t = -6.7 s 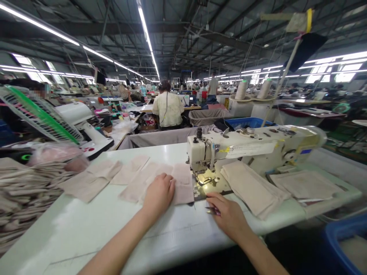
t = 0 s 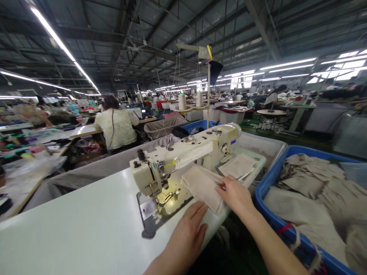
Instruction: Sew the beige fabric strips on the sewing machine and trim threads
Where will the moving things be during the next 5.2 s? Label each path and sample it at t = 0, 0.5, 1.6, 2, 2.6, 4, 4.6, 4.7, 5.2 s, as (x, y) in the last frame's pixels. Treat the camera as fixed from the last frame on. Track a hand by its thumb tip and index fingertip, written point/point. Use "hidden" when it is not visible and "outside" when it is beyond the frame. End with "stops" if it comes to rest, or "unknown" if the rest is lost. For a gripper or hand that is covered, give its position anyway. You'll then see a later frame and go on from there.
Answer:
thread snips: (221, 186) (217, 181) (229, 188) (209, 211) (196, 253) (186, 274) outside outside (182, 261)
beige fabric strip: (202, 186) (196, 179) (208, 185) (179, 227) (160, 252) (159, 248) (157, 234) (155, 234) (153, 227)
left hand: (204, 225)/(210, 208) (210, 193)/(206, 179) (198, 180)/(201, 183) (165, 194)/(164, 203) (153, 210)/(151, 215) (153, 206)/(152, 211) (161, 241)/(167, 230) (169, 269)/(178, 256) (168, 272)/(176, 249)
right hand: (219, 185)/(221, 188) (207, 179)/(209, 186) (224, 187)/(221, 186) (196, 223)/(194, 215) (183, 257)/(181, 255) (188, 273)/(182, 270) (189, 274)/(177, 272) (189, 274)/(176, 271) (183, 257)/(172, 258)

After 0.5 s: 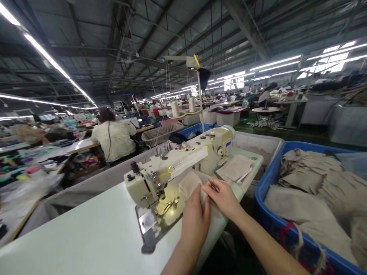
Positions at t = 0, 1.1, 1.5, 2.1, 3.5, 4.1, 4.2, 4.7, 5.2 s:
thread snips: (213, 186) (227, 192) (206, 219) (198, 264) outside outside outside (184, 274) (177, 251)
beige fabric strip: (193, 186) (205, 191) (177, 239) (162, 267) (161, 263) (157, 248) (155, 248) (152, 241) (147, 231)
left hand: (208, 199)/(203, 184) (193, 188)/(197, 190) (159, 206)/(160, 215) (152, 223)/(151, 227) (153, 218)/(152, 223) (161, 255)/(167, 242) outside/(180, 269) outside/(177, 262) (165, 262)/(171, 245)
right hand: (203, 185)/(206, 192) (222, 191)/(219, 191) (193, 233)/(192, 224) (185, 270)/(183, 268) outside outside outside (185, 270)/(173, 272) (178, 248)/(169, 251)

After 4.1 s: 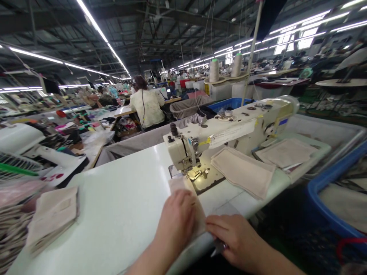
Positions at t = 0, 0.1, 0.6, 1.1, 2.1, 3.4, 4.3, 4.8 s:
thread snips: (218, 246) (219, 247) (211, 230) (204, 210) (214, 209) (266, 174) (248, 187) (230, 226)
beige fabric strip: (188, 202) (186, 202) (184, 197) (179, 187) (170, 172) (147, 179) stops
beige fabric strip: (243, 171) (243, 171) (243, 171) (243, 171) (243, 171) (249, 161) (206, 210) (193, 214)
left hand: (192, 209)/(197, 201) (200, 234)/(208, 225) (199, 235)/(205, 219) (195, 215)/(200, 204) (185, 186)/(190, 182) (164, 196)/(168, 192) (186, 199)/(182, 205) (182, 180)/(185, 184)
right hand: (218, 242)/(206, 237) (218, 242)/(206, 236) (212, 227)/(201, 225) (206, 209)/(197, 207) (220, 207)/(208, 205) (249, 164)/(253, 166) (228, 186)/(227, 190) (218, 227)/(214, 228)

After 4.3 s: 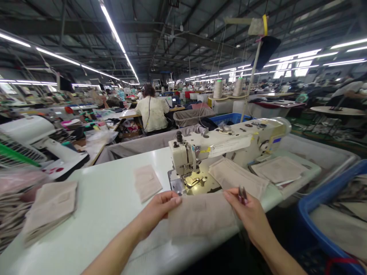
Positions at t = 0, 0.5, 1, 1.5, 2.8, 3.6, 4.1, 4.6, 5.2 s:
thread snips: (243, 196) (224, 234) (213, 248) (209, 248) (204, 232) (210, 204) (223, 189) (227, 183) (262, 194)
beige fabric strip: (202, 215) (188, 220) (187, 220) (186, 218) (181, 198) (176, 181) (172, 173) (168, 170) (152, 176)
beige fabric strip: (239, 178) (239, 178) (239, 178) (239, 178) (239, 178) (239, 178) (239, 178) (239, 169) (217, 206)
left hand: (184, 201)/(180, 208) (181, 185)/(183, 189) (179, 184)/(180, 189) (180, 183)/(179, 187) (193, 233)/(203, 222) (187, 204)/(193, 200) (183, 190)/(189, 190) (182, 187)/(186, 187) (172, 194)/(175, 189)
right hand: (224, 193)/(223, 197) (211, 234)/(208, 235) (214, 244)/(208, 245) (210, 247)/(207, 245) (207, 230)/(199, 226) (214, 203)/(206, 201) (223, 190)/(221, 187) (228, 184)/(226, 184) (247, 190)/(244, 190)

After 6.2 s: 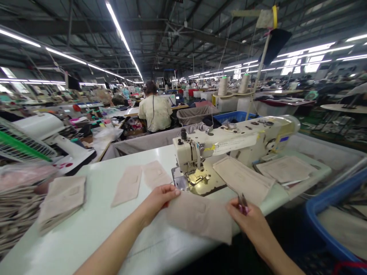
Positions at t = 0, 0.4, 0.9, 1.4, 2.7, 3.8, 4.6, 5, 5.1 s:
thread snips: (243, 204) (224, 235) (215, 241) (212, 241) (208, 235) (232, 183) (240, 178) (254, 183) (242, 187)
beige fabric strip: (200, 215) (191, 218) (191, 214) (190, 213) (186, 196) (181, 177) (176, 168) (169, 169) (168, 169)
beige fabric strip: (244, 180) (244, 180) (244, 180) (244, 180) (244, 180) (244, 180) (240, 171) (239, 173) (235, 174)
left hand: (182, 191)/(180, 197) (183, 183)/(184, 187) (183, 181)/(184, 186) (183, 180)/(183, 185) (194, 234)/(203, 224) (188, 199)/(194, 196) (185, 184)/(189, 184) (185, 184)/(188, 182) (185, 183)/(187, 183)
right hand: (226, 205)/(228, 211) (216, 233)/(212, 234) (217, 242)/(209, 239) (214, 243)/(208, 240) (214, 236)/(199, 228) (232, 185)/(233, 183) (239, 178)/(239, 177) (246, 181)/(247, 179) (237, 187)/(238, 185)

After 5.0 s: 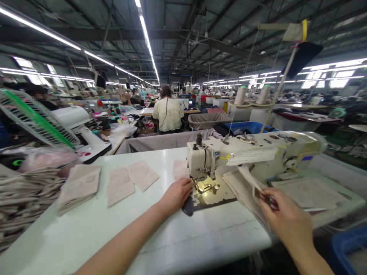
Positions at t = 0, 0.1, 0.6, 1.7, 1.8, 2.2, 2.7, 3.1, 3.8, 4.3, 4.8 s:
thread snips: (270, 201) (255, 202) (225, 221) (206, 211) (208, 217) (227, 223) (225, 267) (223, 260) (220, 241) (226, 242) (223, 226)
beige fabric strip: (181, 172) (180, 172) (183, 196) (185, 223) (184, 221) (191, 214) (200, 204) (195, 206) (183, 226) (189, 231) (193, 237)
beige fabric strip: (254, 187) (249, 188) (257, 197) stops
left hand: (193, 189)/(196, 188) (193, 188)/(194, 189) (190, 220)/(193, 224) (187, 184)/(182, 189) (184, 182)/(180, 187) (183, 182)/(180, 186) (180, 181)/(177, 183) (177, 180)/(176, 181) (183, 186)/(185, 187) (183, 189)/(184, 191) (187, 192)/(187, 195)
right hand: (260, 197)/(261, 195) (249, 202)/(250, 200) (213, 213)/(211, 227) (196, 217)/(199, 223) (198, 223)/(200, 229) (215, 225)/(217, 228) (221, 243)/(211, 241) (215, 244)/(208, 243) (210, 240)/(212, 256) (215, 237)/(219, 254) (212, 220)/(210, 218)

